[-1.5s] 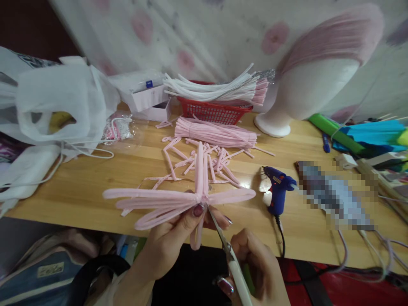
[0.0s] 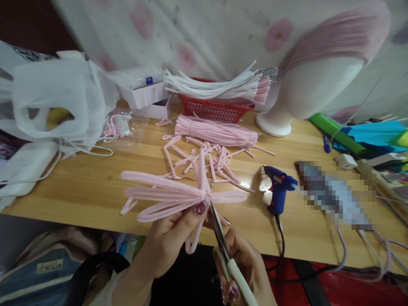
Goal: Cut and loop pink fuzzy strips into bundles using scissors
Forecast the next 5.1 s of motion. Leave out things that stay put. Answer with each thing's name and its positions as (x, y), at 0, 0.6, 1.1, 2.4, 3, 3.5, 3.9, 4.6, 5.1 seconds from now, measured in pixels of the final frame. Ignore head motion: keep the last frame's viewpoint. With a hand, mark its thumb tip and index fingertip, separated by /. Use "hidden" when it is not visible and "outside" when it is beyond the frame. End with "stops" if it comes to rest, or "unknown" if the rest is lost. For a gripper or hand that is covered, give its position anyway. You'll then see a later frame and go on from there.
looped pink pipe cleaner bundle: (188, 199) (186, 201) (184, 201) (182, 205) (171, 190) (179, 189) (184, 191) (191, 195) (200, 195)
white-handled scissors: (227, 257) (226, 259) (217, 257) (214, 254) (227, 248) (223, 245) (228, 244) (230, 243) (233, 245)
left hand: (206, 202)/(224, 224) (204, 205)/(225, 217) (199, 204)/(209, 219) (197, 210)/(209, 216) (176, 193)/(176, 193) (181, 192)/(177, 196) unknown
right hand: (230, 300)/(222, 263) (217, 291)/(220, 268) (192, 276)/(209, 275) (197, 265)/(212, 267) (209, 258)/(226, 264) (206, 258)/(226, 257) (212, 256)/(230, 254) (212, 253)/(217, 243) (211, 256)/(225, 251)

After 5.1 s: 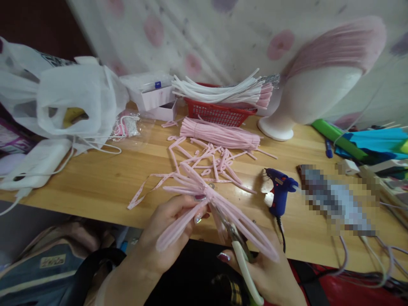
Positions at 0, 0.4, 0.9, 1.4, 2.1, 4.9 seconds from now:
looped pink pipe cleaner bundle: (205, 191) (212, 191) (207, 193) (213, 193) (211, 180) outside
white-handled scissors: (235, 241) (237, 238) (231, 240) (231, 232) (245, 235) (237, 219)
right hand: (214, 250)/(227, 247) (225, 255)/(233, 261) (225, 254)/(223, 260) (216, 245)/(224, 250) (254, 248)/(234, 254) outside

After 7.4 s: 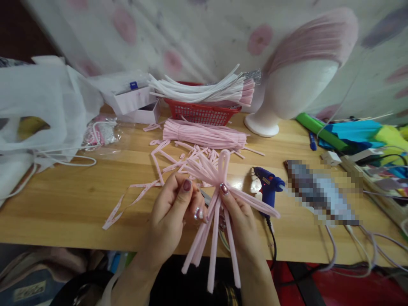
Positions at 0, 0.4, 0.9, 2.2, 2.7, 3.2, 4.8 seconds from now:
looped pink pipe cleaner bundle: (219, 194) (224, 183) hidden (244, 163) (228, 240) (304, 288) hidden
left hand: (194, 177)/(192, 195) (166, 186)/(173, 203) (202, 230)/(195, 261) outside/(184, 287) unknown
right hand: (218, 184)/(219, 201) (224, 177)/(226, 195) unknown

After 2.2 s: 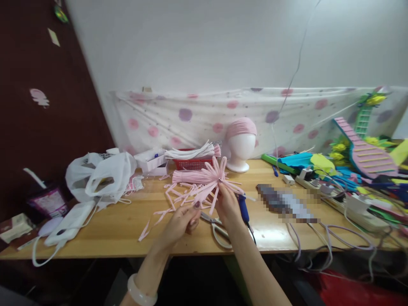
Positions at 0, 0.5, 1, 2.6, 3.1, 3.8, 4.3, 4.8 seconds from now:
looped pink pipe cleaner bundle: (214, 181) (200, 193) (222, 201) hidden (207, 206) (200, 211) (186, 221) (193, 223)
left hand: (199, 202)/(190, 222) (163, 171)/(172, 174) (206, 209)/(205, 196) (158, 203)/(158, 196) (202, 218)/(209, 217) (175, 194)/(158, 208) (196, 167)/(197, 162) unknown
right hand: (218, 177)/(214, 174) (200, 193)/(189, 194) (224, 200)/(209, 196) unknown

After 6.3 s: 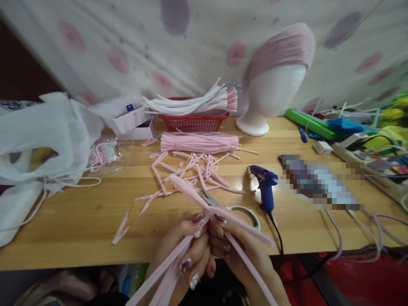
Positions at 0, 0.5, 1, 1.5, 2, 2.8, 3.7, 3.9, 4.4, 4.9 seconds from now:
looped pink pipe cleaner bundle: (204, 221) (207, 218) (204, 215) (204, 218) (209, 216) (232, 216) (221, 224) (212, 229) (202, 233) (233, 226)
left hand: (202, 219)/(211, 241) (200, 222)/(190, 239) (210, 214)/(214, 218) (206, 224)/(207, 225) (212, 222)/(212, 222) (208, 231)/(214, 222) (186, 242)/(197, 260) (180, 243)/(190, 270) (192, 241)/(182, 273) (208, 279)/(228, 264)
right hand: (215, 218)/(217, 235) (214, 214)/(219, 229) (218, 222)/(219, 237) (212, 223)/(213, 249) (212, 218)/(204, 223) (214, 226)/(210, 238) (210, 243)/(211, 265) (207, 250)/(210, 272) (199, 251)/(202, 271) (204, 224)/(218, 276)

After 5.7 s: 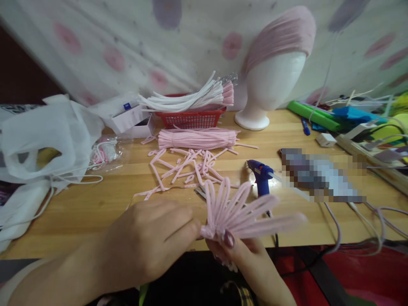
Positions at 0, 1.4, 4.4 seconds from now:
looped pink pipe cleaner bundle: (235, 219) (236, 219) (186, 182)
left hand: (194, 230)/(193, 239) (219, 249)/(212, 281) (166, 209)/(177, 215)
right hand: (212, 229)/(209, 246) (213, 219)/(214, 220) unknown

